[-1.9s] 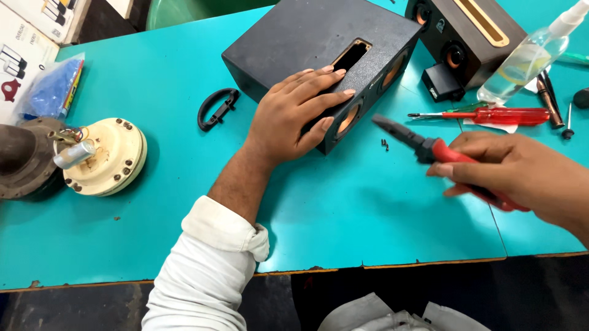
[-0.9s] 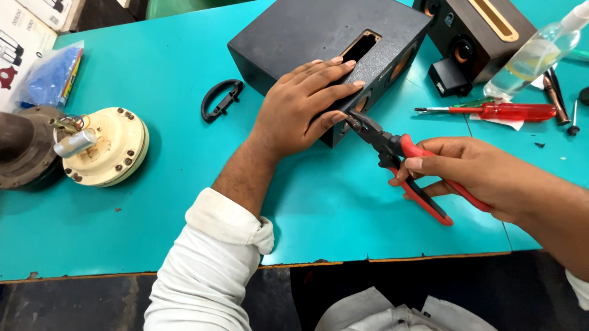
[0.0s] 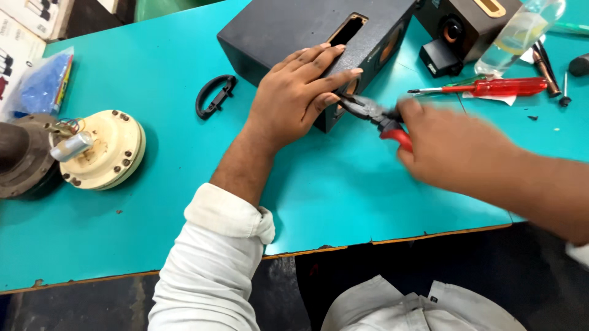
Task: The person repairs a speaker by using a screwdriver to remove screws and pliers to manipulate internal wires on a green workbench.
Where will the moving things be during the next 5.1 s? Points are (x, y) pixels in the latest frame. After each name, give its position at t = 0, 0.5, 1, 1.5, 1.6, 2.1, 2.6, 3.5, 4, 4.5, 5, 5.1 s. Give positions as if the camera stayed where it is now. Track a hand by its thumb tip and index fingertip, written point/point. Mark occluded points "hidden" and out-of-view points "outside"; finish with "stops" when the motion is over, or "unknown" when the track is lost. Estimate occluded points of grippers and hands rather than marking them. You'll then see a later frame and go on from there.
red-handled pliers: (387, 121) (421, 141) (414, 125) (400, 150) (397, 144) (389, 144) (396, 133) (395, 127) (395, 124) (403, 129) (429, 124) (421, 121)
left hand: (343, 95)/(357, 67) (348, 93)/(359, 60) (349, 98)/(357, 59) (350, 98)/(357, 59) (351, 99)/(358, 58) (346, 93)/(354, 57) (348, 95)/(353, 58) (346, 95)/(353, 60) (346, 95)/(353, 61) (348, 96)/(356, 64) (348, 116)/(345, 57) (349, 111)/(343, 51)
right hand: (403, 144)/(409, 119) (438, 168)/(444, 157) (419, 164)/(410, 147) (411, 171)/(398, 174) (418, 174)/(392, 160) (409, 161)/(393, 159) (419, 158)/(402, 154) (417, 147)/(401, 145) (421, 134)/(399, 141) (421, 172)/(426, 149) (464, 135)/(437, 135) (452, 132)/(427, 132)

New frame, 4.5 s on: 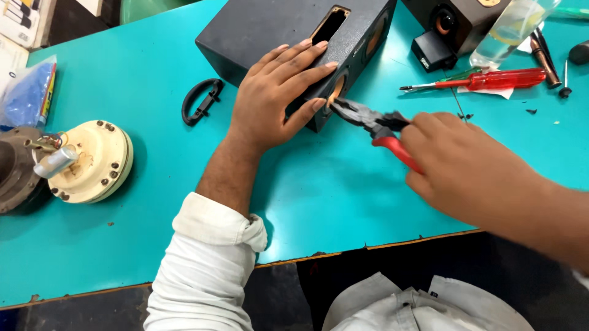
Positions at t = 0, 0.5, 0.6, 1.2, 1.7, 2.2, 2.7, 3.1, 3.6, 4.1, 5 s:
red-handled pliers: (386, 129) (416, 120) (408, 117) (386, 116) (387, 119) (384, 125) (392, 111) (411, 115) (392, 126) stops
left hand: (325, 99)/(332, 64) (328, 118)/(320, 58) (329, 114)/(318, 51) (327, 98)/(325, 53) (308, 94)/(311, 66) (307, 91)/(307, 61) (307, 89)/(304, 59) (307, 92)/(307, 53) (308, 90)/(306, 60) (308, 90)/(306, 58) (315, 96)/(303, 79)
right hand: (407, 172)/(410, 148) (451, 131)/(425, 131) (439, 128)/(416, 128) (408, 123)/(396, 136) (397, 130)/(383, 131) (401, 133)/(392, 138) (441, 142)/(435, 132) (428, 147)/(421, 139) (406, 139)/(398, 149) (402, 139)/(402, 151) (390, 140)/(381, 153)

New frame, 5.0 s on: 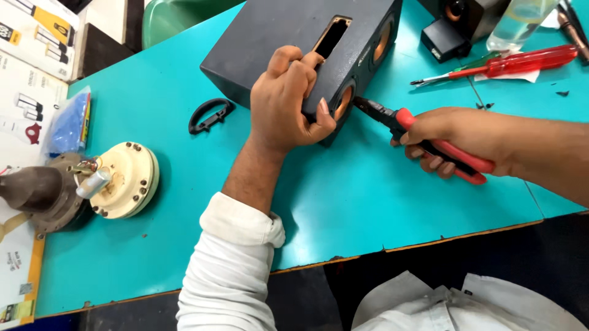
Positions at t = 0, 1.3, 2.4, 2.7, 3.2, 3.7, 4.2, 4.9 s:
red-handled pliers: (403, 126) (438, 137) (406, 126) (405, 128) (406, 127) (398, 121) (399, 120) (422, 125)
left hand: (322, 100)/(309, 85) (318, 101)/(306, 84) (321, 103)/(309, 87) (323, 105)/(310, 86) (325, 107)/(311, 90) (330, 97)/(321, 73) (327, 99)/(320, 66) (325, 98)/(320, 67)
right hand: (403, 137)/(396, 151) (441, 146)/(448, 150) (435, 143)/(418, 138) (429, 145)/(419, 142) (426, 141)/(422, 140) (387, 133)/(402, 154) (406, 144)/(415, 149) (460, 148)/(446, 94)

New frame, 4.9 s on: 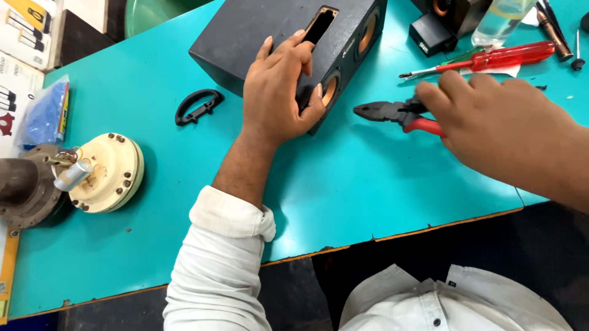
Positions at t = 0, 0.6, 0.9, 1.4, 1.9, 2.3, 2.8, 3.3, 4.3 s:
red-handled pliers: (410, 115) (482, 46) (479, 74) (377, 141) (373, 134) (370, 136) (371, 140) (370, 139) (376, 135)
large black speaker box: (292, 44) (296, 35) (292, 32) (283, 34) (284, 39) (282, 42) (275, 48) (272, 47) (286, 44)
left hand: (316, 86)/(311, 54) (330, 99)/(320, 64) (323, 92)/(318, 52) (312, 88)/(318, 42) (308, 88)/(315, 51) (303, 83)/(300, 59) (301, 82)/(291, 64) (300, 83)/(290, 68) (314, 82)/(308, 71)
right hand: (446, 137)/(432, 85) (465, 71)/(486, 61) (463, 105)/(460, 88) (410, 148)/(394, 157) (401, 139)/(383, 149) (401, 146)/(383, 153) (401, 154)/(380, 156) (398, 153)/(381, 157) (383, 135)/(379, 153)

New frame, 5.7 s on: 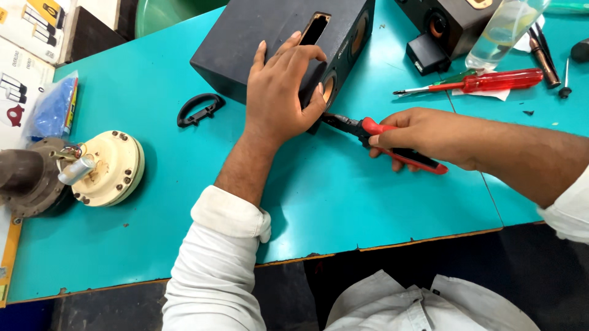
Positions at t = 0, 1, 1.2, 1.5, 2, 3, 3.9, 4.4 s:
red-handled pliers: (371, 132) (389, 131) (410, 124) (452, 103) (463, 98) (486, 88) stops
large black speaker box: (286, 50) (285, 53) (290, 52) (288, 50) (278, 45) (289, 37) stops
right hand: (368, 139)/(373, 152) (406, 150)/(411, 128) (419, 151)/(422, 134) (462, 130)/(481, 109) (369, 66)/(391, 48) (345, 66)/(345, 65) (346, 58)/(342, 69) (343, 68)/(344, 71)

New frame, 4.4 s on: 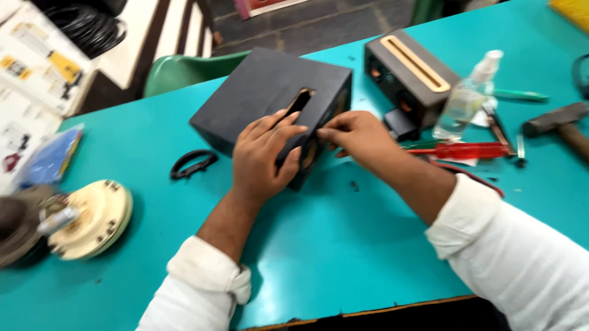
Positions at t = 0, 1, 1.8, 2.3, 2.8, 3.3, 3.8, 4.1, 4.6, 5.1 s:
left hand: (298, 147)/(300, 128) (293, 145)/(298, 127) (288, 148)/(288, 132) (289, 150)/(288, 132) (287, 149)/(285, 133) (291, 149)/(291, 132) (301, 142)/(303, 124) (302, 143)/(305, 125) (307, 157)/(307, 141) (304, 149)/(304, 128)
right hand: (320, 134)/(322, 137) (311, 136)/(311, 139) (315, 143)/(318, 141) (322, 148)/(323, 139) (315, 137)/(313, 141) (313, 137)/(311, 140) (320, 137)/(325, 133) (323, 139)/(325, 133) (325, 147)/(330, 150) (320, 143)/(323, 141)

